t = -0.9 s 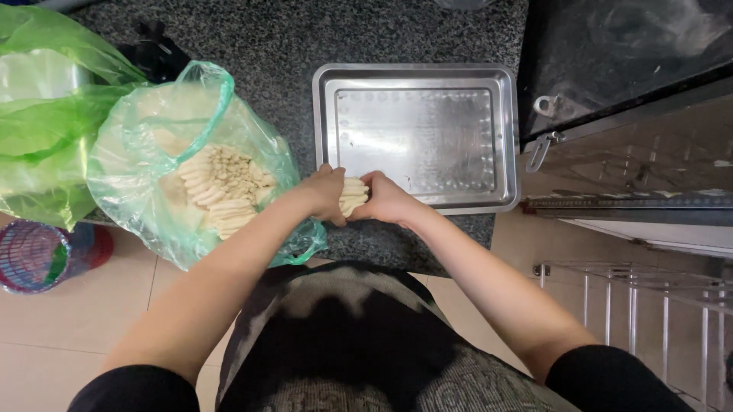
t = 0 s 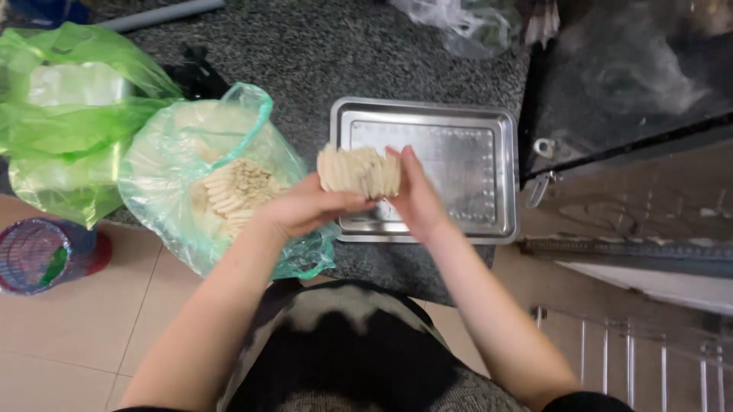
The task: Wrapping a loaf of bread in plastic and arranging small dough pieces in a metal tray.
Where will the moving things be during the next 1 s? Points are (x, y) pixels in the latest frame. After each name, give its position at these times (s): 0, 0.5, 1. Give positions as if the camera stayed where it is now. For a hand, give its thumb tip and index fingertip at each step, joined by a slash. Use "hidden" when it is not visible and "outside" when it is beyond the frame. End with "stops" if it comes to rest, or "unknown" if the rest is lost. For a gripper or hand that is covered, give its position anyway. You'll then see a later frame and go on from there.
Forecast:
stack of pale dough slices: (359, 173) (325, 214) (198, 220)
left hand: (359, 201)/(373, 174) (340, 276)/(285, 200) (165, 243)/(125, 202)
right hand: (407, 151)/(387, 147) (314, 208)/(318, 181) (192, 253)/(179, 194)

